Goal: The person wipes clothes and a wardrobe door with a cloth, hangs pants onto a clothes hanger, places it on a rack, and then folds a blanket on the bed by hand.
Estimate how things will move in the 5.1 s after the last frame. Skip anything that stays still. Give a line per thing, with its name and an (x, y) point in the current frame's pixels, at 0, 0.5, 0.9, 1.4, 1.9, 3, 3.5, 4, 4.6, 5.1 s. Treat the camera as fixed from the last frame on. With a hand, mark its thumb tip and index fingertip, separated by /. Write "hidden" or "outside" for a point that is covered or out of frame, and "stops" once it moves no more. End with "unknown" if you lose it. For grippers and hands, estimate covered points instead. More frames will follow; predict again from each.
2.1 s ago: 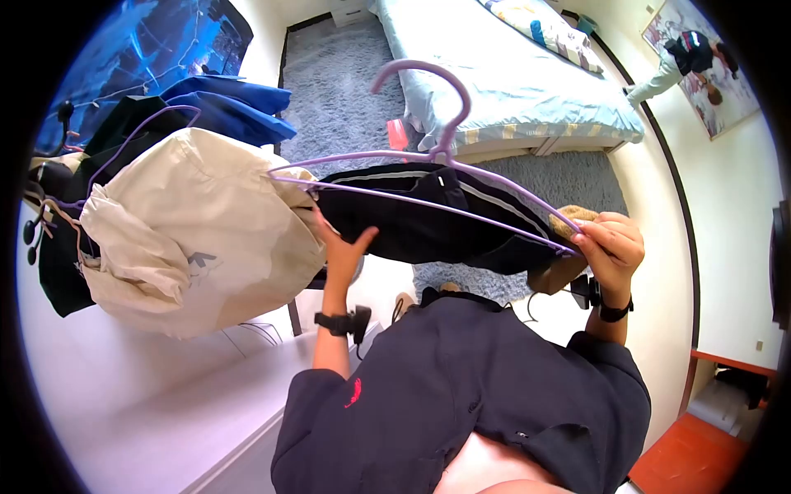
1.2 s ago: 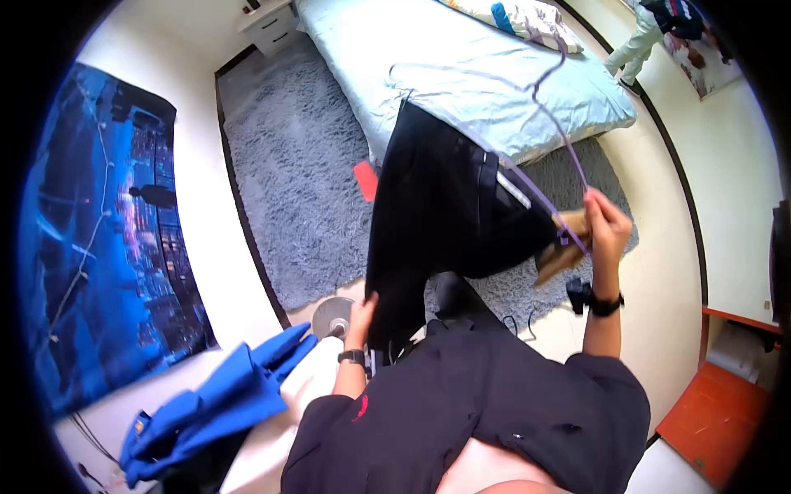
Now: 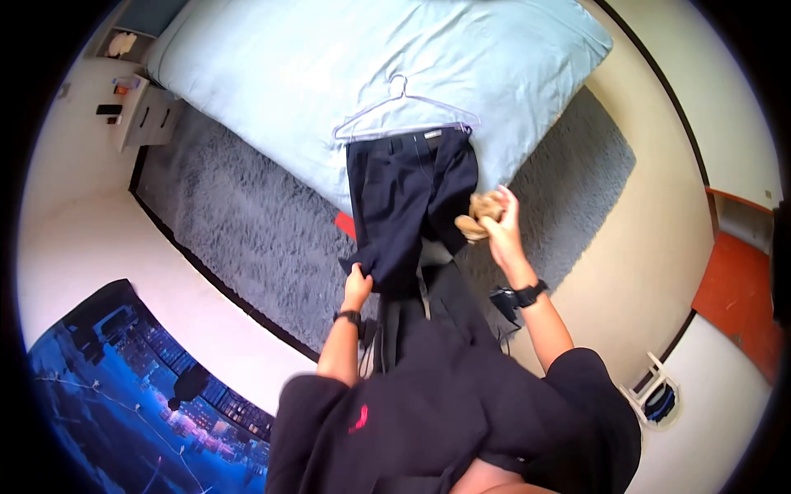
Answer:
purple clothes hanger: (404, 109) (404, 109) (404, 109) (412, 139) (347, 162) (472, 84) (494, 116) (531, 137) (475, 141) (463, 150)
dark navy pants: (405, 198) (398, 193) (405, 181) (418, 176) (416, 175) (413, 223) (429, 236) (436, 241) (430, 246) (426, 249)
brown cleaning cloth: (480, 216) (435, 179) (451, 201) (476, 207) (491, 110) (422, 95) stops
left hand: (368, 274)/(358, 262) (384, 212)/(376, 197) (369, 195)/(363, 179) (388, 139)/(377, 148) (306, 195)/(287, 210) (455, 236)/(444, 199) (463, 262)/(458, 238) (428, 249)/(431, 241) (426, 241)/(423, 251) (423, 226)/(432, 234)
right hand: (480, 219)/(497, 187) (416, 180)/(415, 171) (451, 194)/(459, 187) (492, 190)/(501, 187) (491, 100)/(503, 99) (494, 203)/(485, 232) (518, 229)/(502, 247) (539, 242)/(520, 255) (504, 244)/(486, 259) (488, 253)/(475, 266)

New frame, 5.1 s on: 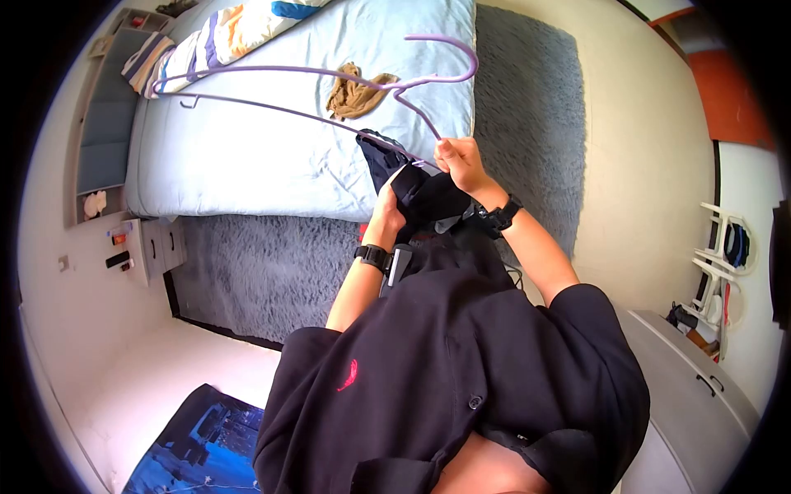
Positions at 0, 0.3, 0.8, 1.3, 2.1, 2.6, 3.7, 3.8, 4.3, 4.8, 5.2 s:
purple clothes hanger: (371, 89) (374, 100) (365, 128) (289, 89) (330, 123) (245, 130) (584, 298) (596, 304) (619, 330) (629, 389) (580, 431)
dark navy pants: (420, 191) (419, 193) (437, 211) (440, 201) (450, 216) (303, 260) (361, 302) (389, 311) (480, 340) (495, 356) (468, 396)
left hand: (404, 173)/(414, 175) (414, 181)/(427, 185) (415, 188)/(437, 193) (395, 193)/(386, 179) (396, 186)/(400, 179) (260, 219)/(267, 217) (215, 116)/(215, 88) (226, 107)/(227, 79) (378, 88)/(400, 48) (474, 97)/(506, 104) (516, 147)/(535, 185)
right hand: (441, 142)/(447, 164) (444, 156)/(450, 177) (470, 157)/(483, 171) (498, 129)/(483, 133) (523, 252)/(507, 235) (365, 329)/(367, 294) (581, 421)/(565, 414) (585, 424)/(568, 416) (593, 425)/(576, 415) (556, 468)/(576, 470) outside

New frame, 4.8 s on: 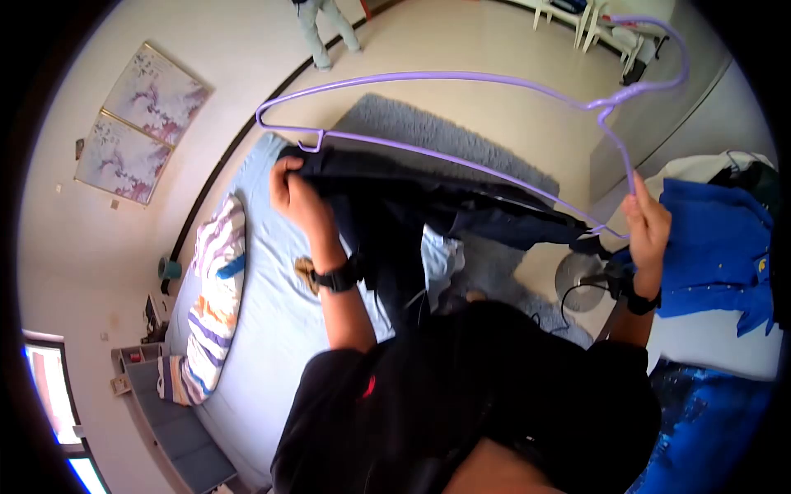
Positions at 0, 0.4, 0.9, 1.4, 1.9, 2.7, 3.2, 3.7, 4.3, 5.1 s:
purple clothes hanger: (525, 111) (546, 158) (572, 191) (588, 195) (704, 206) (683, 260) (687, 258) (691, 256) (634, 334) (700, 241)
dark navy pants: (414, 210) (419, 233) (440, 266) (447, 280) (475, 276) (568, 309) (578, 318) (581, 322) (595, 327) (588, 326)
left hand: (295, 175)/(298, 163) (307, 164)/(319, 161) (334, 144)/(327, 137) (377, 128)/(365, 118) (401, 146)/(410, 131) (477, 146)/(468, 121) (483, 154)/(476, 132) (487, 156)/(481, 135) (491, 148)/(488, 128) (478, 158)/(474, 136)
right hand: (627, 199)/(628, 173) (647, 267)/(650, 236) (678, 339)/(683, 298) (654, 341)/(666, 304) (679, 388)/(699, 359) (704, 406)/(716, 375) (715, 398)/(722, 369) (720, 405)/(729, 373) (704, 437)/(713, 397) (730, 398)/(741, 357)

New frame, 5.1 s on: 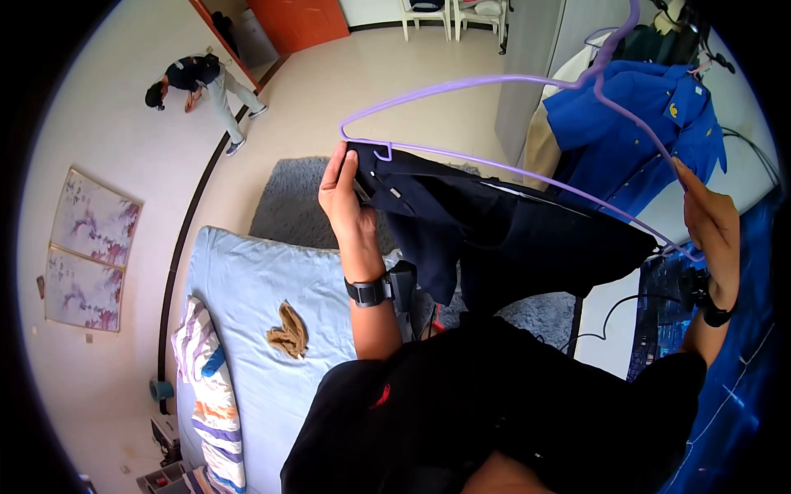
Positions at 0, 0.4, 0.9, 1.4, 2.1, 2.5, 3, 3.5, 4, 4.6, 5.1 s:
purple clothes hanger: (556, 105) (555, 118) (562, 114) (573, 108) (598, 48) (595, 57) (586, 109) (699, 120) (711, 76) (695, 93) (720, 159)
dark navy pants: (494, 228) (497, 238) (503, 244) (506, 246) (483, 185) (484, 186) (522, 221) (607, 223) (633, 161) (618, 155) (603, 165)
left hand: (351, 155)/(344, 141) (356, 158)/(349, 144) (358, 162)/(348, 149) (362, 162)/(353, 152) (340, 158)/(350, 137) (416, 235)/(394, 192) (431, 258)/(420, 213) (500, 254)/(505, 205) (667, 244)/(679, 203) (727, 338)/(756, 313) (707, 246)/(710, 205)
right hand: (693, 205)/(672, 163) (696, 214)/(673, 172) (693, 206)/(673, 171) (697, 207)/(680, 175) (683, 170)/(684, 144) (680, 176)/(679, 156) (673, 203)/(672, 188) (744, 208)/(747, 200) (742, 128)/(742, 122) (720, 129)/(720, 117) (664, 184)/(674, 174)

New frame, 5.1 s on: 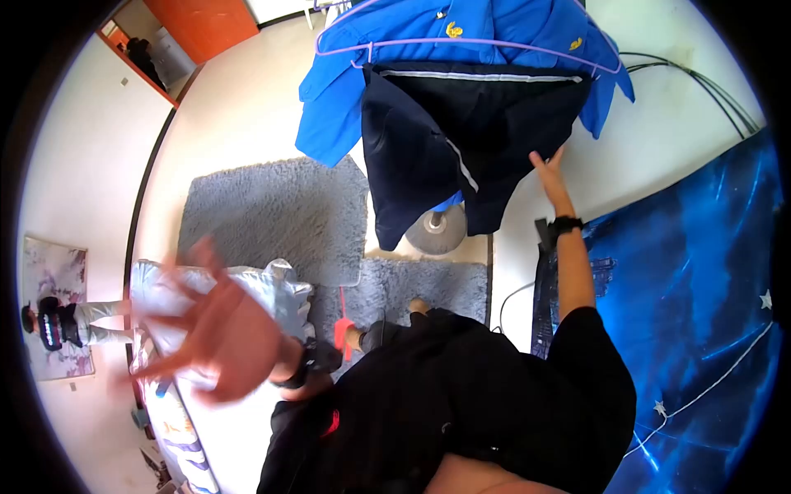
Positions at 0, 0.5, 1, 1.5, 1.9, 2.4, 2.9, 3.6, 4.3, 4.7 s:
dark navy pants: (460, 136) (462, 140) (472, 165) (452, 171) (443, 167) (487, 155) (477, 174) stops
brown cleaning cloth: (203, 345) (203, 345) (203, 345) (203, 345) (203, 345) (203, 345) (203, 345) (222, 345) (239, 345) (271, 353)
left hand: (195, 402)/(119, 370) (392, 177)/(376, 155) (405, 296)/(379, 269) (357, 289)/(357, 285) (364, 344)/(363, 340) (338, 352)/(341, 353) (273, 371)/(268, 369) (244, 342)/(245, 344) (245, 365)/(246, 363) (269, 358)/(273, 361)
right hand: (530, 150)/(553, 132) (492, 248)/(499, 235) (447, 262)/(436, 268) (430, 208)/(411, 204) (439, 223)/(424, 216) (430, 261)/(434, 261) (383, 308)/(387, 310) (279, 334)/(280, 333) (262, 277)/(270, 270) (253, 275)/(261, 268)

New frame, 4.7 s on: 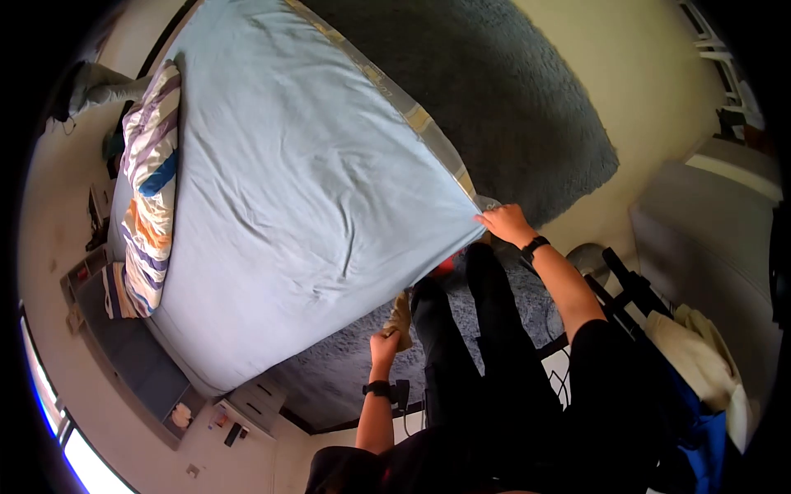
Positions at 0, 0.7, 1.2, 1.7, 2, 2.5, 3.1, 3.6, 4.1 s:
brown cleaning cloth: (399, 321) (441, 325) (407, 351) (344, 411) (307, 428) (280, 436) (241, 424) stops
striped blanket: (148, 204) (148, 204) (148, 204) (148, 204) (148, 204) (148, 204) (148, 204) (148, 204) (174, 233)
left hand: (396, 332)/(395, 333) (447, 336)/(441, 336) (400, 379)/(401, 375) (327, 435)/(323, 429) (297, 450)/(290, 445) (266, 456)/(266, 451) (226, 417)/(229, 414) (226, 405)/(228, 402) (211, 382)/(209, 380)
right hand: (477, 217)/(493, 221) (464, 217)/(451, 200) (566, 271)/(566, 267) (366, 340)/(367, 334) (322, 354)/(326, 348) (240, 360)/(244, 355) (201, 375)/(202, 367) (162, 302)/(172, 297) (168, 276)/(171, 270)

